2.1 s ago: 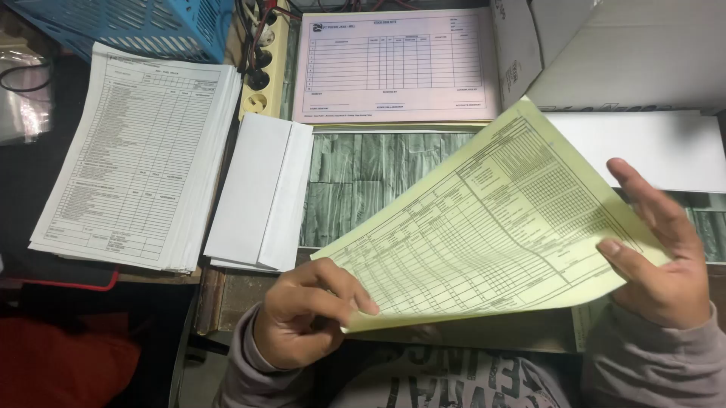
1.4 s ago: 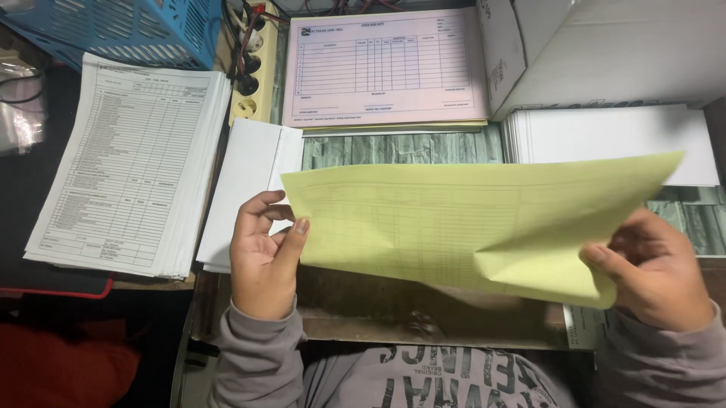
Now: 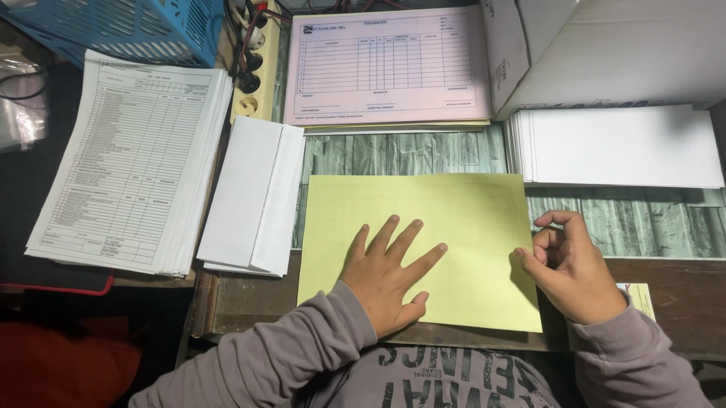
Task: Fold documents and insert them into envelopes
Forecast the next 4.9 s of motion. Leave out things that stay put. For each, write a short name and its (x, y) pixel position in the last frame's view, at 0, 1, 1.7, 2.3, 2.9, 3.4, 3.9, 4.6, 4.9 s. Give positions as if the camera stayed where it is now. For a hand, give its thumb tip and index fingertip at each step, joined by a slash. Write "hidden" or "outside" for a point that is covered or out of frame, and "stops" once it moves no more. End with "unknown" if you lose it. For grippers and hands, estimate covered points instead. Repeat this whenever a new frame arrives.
yellow printed form: (420, 252) (394, 237) (395, 239) (403, 221) stops
left hand: (427, 296)/(443, 245) (446, 303)/(460, 240) (433, 256)/(425, 189) (415, 265)/(419, 186) (452, 260)/(441, 179) (448, 258)/(441, 177) (449, 261)/(438, 180) stops
right hand: (520, 253)/(538, 227) (469, 264)/(463, 213) (451, 286)/(437, 222) (462, 265)/(440, 214) (455, 254)/(434, 205) (451, 267)/(438, 207) (446, 271)/(435, 205) stops

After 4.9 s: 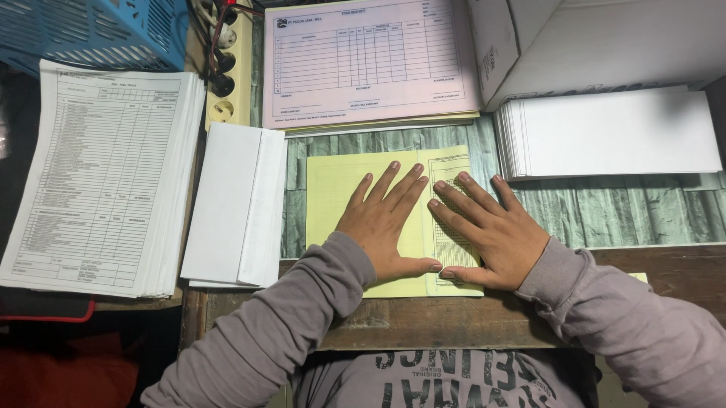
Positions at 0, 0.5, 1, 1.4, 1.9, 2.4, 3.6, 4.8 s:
yellow printed form: (394, 224) (394, 224) (394, 222) (395, 224) (392, 225) (393, 224) (395, 221) (421, 204)
left hand: (443, 269)/(425, 179) (442, 269)/(425, 180) (441, 268)/(427, 177) (441, 267)/(427, 178) (440, 269)/(424, 179) (444, 270)/(425, 180) (444, 263)/(417, 162) (411, 264)/(424, 207)
right hand: (440, 275)/(427, 204) (440, 277)/(430, 200) (468, 371)/(460, 276) (429, 228)/(449, 169) (453, 344)/(461, 246) (456, 287)/(464, 227) (454, 211)/(492, 121) (504, 216)/(475, 218)

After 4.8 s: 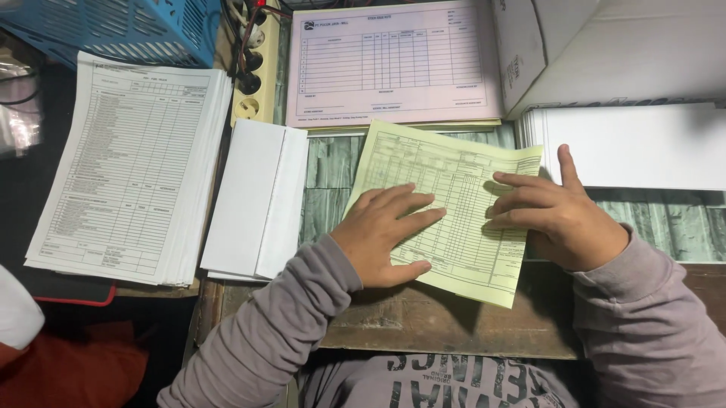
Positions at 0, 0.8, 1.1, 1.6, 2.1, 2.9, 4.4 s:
yellow printed form: (440, 210) (434, 226) (433, 232) (425, 226) (414, 225) (402, 221) (402, 220)
left hand: (428, 268)/(444, 212) (402, 268)/(413, 246) (399, 276)/(398, 265) (430, 289)/(435, 218) (406, 266)/(419, 222) (418, 253)/(410, 177) (416, 272)/(407, 182)
right hand: (521, 225)/(493, 226) (519, 211)/(505, 205) (517, 218)/(503, 208) (513, 227)/(489, 206) (450, 266)/(439, 196) (430, 272)/(418, 213) (445, 279)/(440, 194)

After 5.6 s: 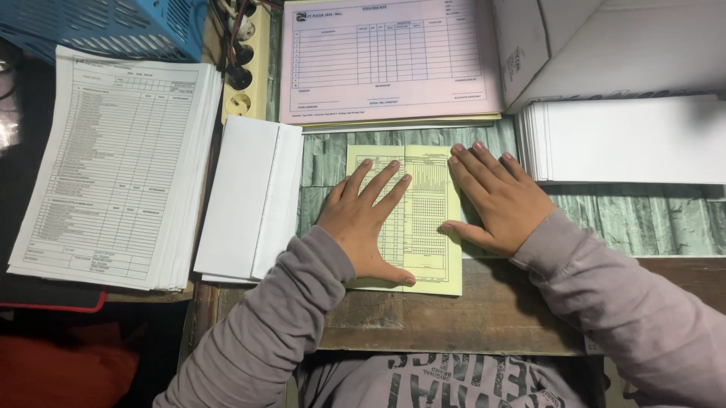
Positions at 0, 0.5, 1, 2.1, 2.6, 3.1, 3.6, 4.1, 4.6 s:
left hand: (413, 284)/(408, 176) (412, 291)/(406, 179) (415, 292)/(407, 177) (425, 217)/(394, 141) (404, 204)/(414, 173) (428, 237)/(410, 155) (400, 236)/(421, 193) (379, 211)/(406, 173) (380, 218)/(404, 184)
right hand: (444, 230)/(448, 158) (504, 401)/(472, 325) (460, 195)/(460, 147) (459, 198)/(480, 133) (475, 192)/(447, 171) (440, 231)/(430, 182) (443, 217)/(443, 174) (447, 211)/(448, 168) (448, 211)/(446, 169)

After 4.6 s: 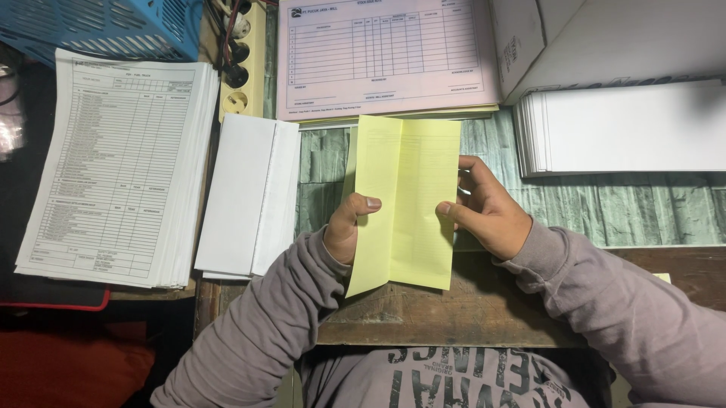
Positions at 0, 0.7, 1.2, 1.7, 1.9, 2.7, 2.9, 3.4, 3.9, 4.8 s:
yellow printed form: (404, 204) (402, 202) (394, 200) (400, 206) (403, 200) (416, 213) (419, 212) (421, 207) stops
left hand: (377, 214)/(401, 179) (366, 179)/(400, 156) (387, 186)/(421, 158) (418, 211)/(383, 134) (408, 203)/(375, 133) (372, 171)/(330, 129) (387, 198)/(341, 123) (434, 264)/(435, 187) (436, 266)/(434, 182) (431, 287)/(428, 162)
right hand: (443, 206)/(440, 163) (444, 205)/(440, 164) (444, 208)/(442, 167) (439, 210)/(439, 169) (450, 202)/(451, 162) (486, 221)/(470, 223) (449, 238)/(441, 185) (442, 231)/(440, 161) (466, 201)/(497, 127) (467, 202)/(455, 150)

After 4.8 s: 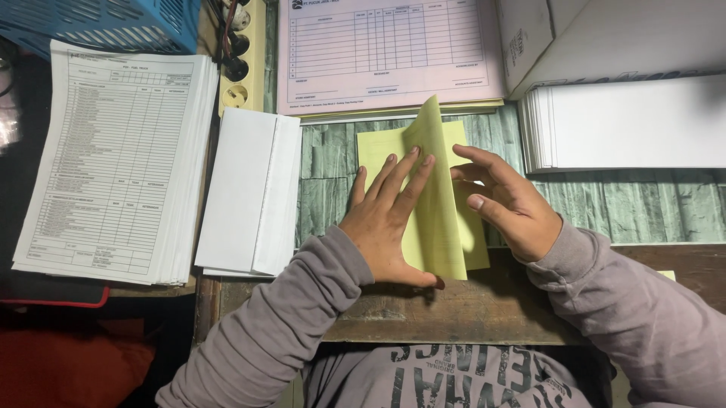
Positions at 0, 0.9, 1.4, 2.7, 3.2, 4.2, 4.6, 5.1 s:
yellow printed form: (425, 198) (406, 206) (417, 197) (426, 208) (424, 201) (416, 192) stops
left hand: (433, 284)/(431, 157) (451, 312)/(473, 202) (446, 301)/(437, 209) (404, 215)/(425, 180) (403, 233)/(391, 214) (377, 202)/(382, 147) (400, 223)/(385, 148) (398, 224)/(391, 157)
right hand: (470, 198)/(458, 146) (477, 195)/(453, 164) (479, 180)/(479, 137) (463, 207)/(448, 160) (444, 222)/(433, 180) (424, 235)/(407, 191) (424, 240)/(406, 191) (421, 243)/(405, 189)

